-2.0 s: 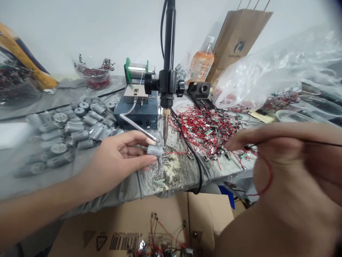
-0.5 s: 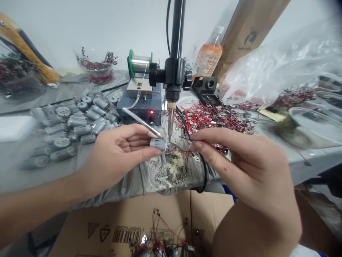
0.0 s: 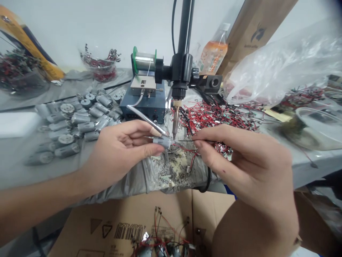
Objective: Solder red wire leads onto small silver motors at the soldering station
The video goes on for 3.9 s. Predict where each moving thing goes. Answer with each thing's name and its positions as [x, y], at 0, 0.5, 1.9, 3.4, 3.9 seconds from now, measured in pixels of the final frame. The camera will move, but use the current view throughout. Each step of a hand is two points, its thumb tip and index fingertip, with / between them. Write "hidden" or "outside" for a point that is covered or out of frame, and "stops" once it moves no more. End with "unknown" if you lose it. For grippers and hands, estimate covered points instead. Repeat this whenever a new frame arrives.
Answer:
right hand: [199, 142]/[193, 151] [195, 142]/[191, 154] [191, 142]/[186, 148] [194, 139]/[190, 148] [192, 139]/[187, 147]

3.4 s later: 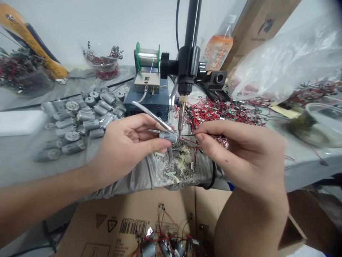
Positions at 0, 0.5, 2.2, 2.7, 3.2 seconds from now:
small silver motor: [168, 138] [168, 137] [167, 148] [169, 166] hidden
red and black wire lead: [190, 140] [189, 140] [190, 148] [206, 175] hidden
left hand: [179, 151]/[170, 129] [178, 150]/[168, 132] [176, 158]/[166, 143] [179, 173]/[169, 155] unknown
right hand: [200, 136]/[196, 144] [198, 136]/[192, 143] [204, 144]/[194, 151] [229, 163]/[210, 160] unknown

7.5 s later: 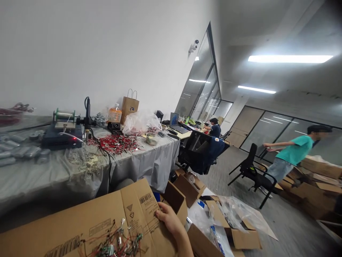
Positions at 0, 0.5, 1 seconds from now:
flat brown cardboard sheet: [96, 232] [108, 228] [162, 198]
pile of wired silver motors: [116, 246] [134, 240] [190, 193]
right hand: [152, 214]/[150, 212] [164, 201]/[165, 203] [206, 161]/[207, 164]

